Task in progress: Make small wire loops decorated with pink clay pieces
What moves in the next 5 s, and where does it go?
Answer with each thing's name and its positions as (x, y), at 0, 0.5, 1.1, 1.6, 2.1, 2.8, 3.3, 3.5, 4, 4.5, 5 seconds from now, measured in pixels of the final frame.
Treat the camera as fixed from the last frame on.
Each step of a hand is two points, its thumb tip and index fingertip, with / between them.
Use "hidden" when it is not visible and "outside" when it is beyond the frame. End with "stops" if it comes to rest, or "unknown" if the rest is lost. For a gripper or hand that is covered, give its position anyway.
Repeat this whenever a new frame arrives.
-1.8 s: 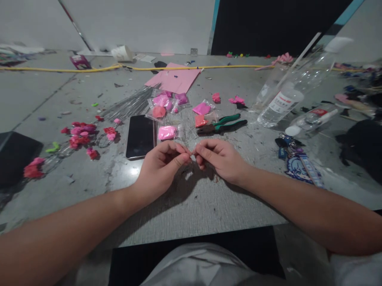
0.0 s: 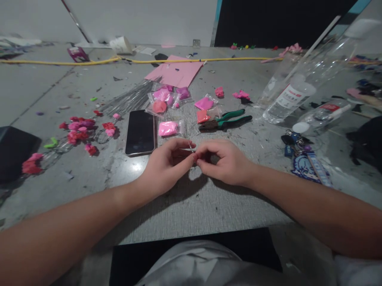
thin silver wire loop: (193, 153) (189, 149) (191, 151) (191, 154) (189, 157) (197, 162) (198, 161) stops
left hand: (198, 157)/(193, 148) (193, 147)/(191, 138) (194, 154)/(196, 140) (195, 153)/(197, 142) (193, 149)/(190, 160) (198, 154)/(197, 166) (196, 149)/(193, 166) (198, 150)/(194, 165) (199, 154)/(196, 159) (195, 156)/(195, 151) (193, 154)/(196, 150)
right hand: (197, 163)/(196, 164) (195, 166)/(198, 163) (194, 172)/(198, 171) (196, 170)/(195, 170) (194, 171)/(194, 168) (201, 150)/(200, 155) (200, 152)/(199, 155) (201, 153)/(200, 157) (198, 147)/(203, 152) (200, 148)/(204, 153) (198, 146)/(202, 159)

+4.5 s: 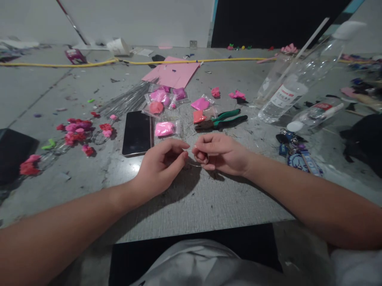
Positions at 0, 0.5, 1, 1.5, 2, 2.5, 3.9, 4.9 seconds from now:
left hand: (190, 156)/(190, 151) (188, 154)/(191, 149) (183, 155)/(188, 154) (184, 159)/(187, 160) (181, 154)/(188, 157) (183, 154)/(183, 156) (185, 152)/(185, 150) (186, 149)/(187, 149)
right hand: (194, 147)/(198, 153) (192, 146)/(196, 158) (191, 163)/(198, 163) (189, 160)/(194, 166) (189, 160)/(194, 161) (185, 167)/(191, 164) (192, 154)/(196, 155) (191, 146)/(201, 145)

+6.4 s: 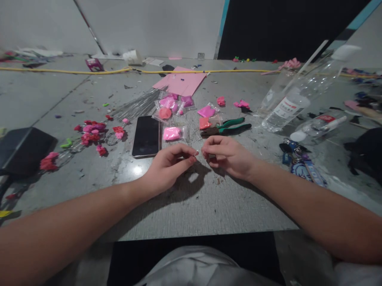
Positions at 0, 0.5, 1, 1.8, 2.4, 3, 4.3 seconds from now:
thin silver wire loop: (199, 157) (198, 156) (196, 154) (200, 160) (197, 154) (190, 163) (190, 158)
left hand: (198, 160)/(197, 157) (191, 156)/(195, 155) (188, 154)/(194, 153) (200, 165)/(200, 161) (193, 156)/(195, 153) (189, 147)/(186, 147) (190, 145)/(187, 156)
right hand: (199, 149)/(206, 152) (200, 150)/(206, 149) (195, 152)/(203, 150) (205, 149)/(215, 156) (205, 144)/(205, 145) (199, 153)/(196, 159) (198, 151)/(201, 153)

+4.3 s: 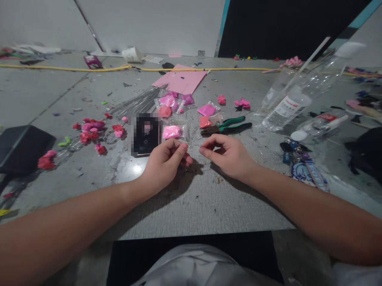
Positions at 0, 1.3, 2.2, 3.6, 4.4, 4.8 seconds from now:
thin silver wire loop: (190, 156) (198, 159) (198, 160) (201, 157) (199, 158) (196, 155)
left hand: (190, 144)/(187, 155) (195, 155)/(196, 154) (196, 155)/(197, 149) (198, 161)/(200, 150) (197, 157)/(197, 152) (193, 152)/(193, 146)
right hand: (198, 150)/(201, 152) (195, 155)/(203, 155) (197, 153)/(208, 157) (210, 152)/(204, 156) (204, 153)/(209, 160) (202, 150)/(202, 152)

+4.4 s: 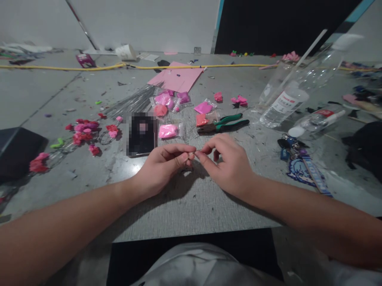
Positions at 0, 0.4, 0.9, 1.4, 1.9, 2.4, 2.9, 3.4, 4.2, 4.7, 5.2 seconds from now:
thin silver wire loop: (195, 157) (192, 154) (190, 156) (195, 151) (193, 158) (195, 159) (192, 157) (191, 162) (197, 164) (196, 158) (199, 170)
left hand: (193, 156)/(193, 151) (189, 151)/(189, 144) (189, 150)/(189, 146) (191, 153)/(194, 147) (192, 155)/(192, 155) (191, 158)/(193, 160) (192, 154)/(189, 155) (192, 154)/(188, 156) (188, 153)/(187, 158) (191, 157)/(190, 161) (191, 167)/(194, 173)
right hand: (200, 152)/(205, 159) (198, 149)/(198, 151) (196, 159)/(200, 148) (205, 146)/(197, 149) (199, 157)/(196, 158) (196, 158)/(192, 156) (200, 150)/(198, 149) (203, 151)/(202, 156) (196, 163)/(200, 161) (204, 161)/(206, 163) (204, 178)/(210, 176)

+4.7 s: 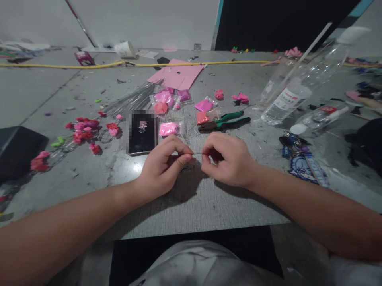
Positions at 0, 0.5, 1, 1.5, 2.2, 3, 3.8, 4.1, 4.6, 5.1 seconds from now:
thin silver wire loop: (197, 156) (201, 168) (200, 164) (201, 170) (206, 182) (196, 163) (198, 163) (196, 162) (195, 159) (197, 157)
left hand: (192, 154)/(191, 159) (192, 164)/(195, 170) (194, 164)/(194, 166) (197, 169)/(200, 173) (204, 187)/(202, 188) (191, 160)/(193, 163) (187, 163)/(196, 168) (189, 160)/(195, 164) (192, 159)/(193, 164) (195, 160)/(193, 159)
right hand: (205, 158)/(207, 161) (206, 175)/(211, 173) (203, 171)/(209, 169) (205, 184)/(210, 181) (205, 198)/(209, 193) (199, 164)/(206, 163) (202, 170)/(206, 169) (201, 162)/(204, 166) (199, 162)/(204, 161) (198, 157)/(205, 158)

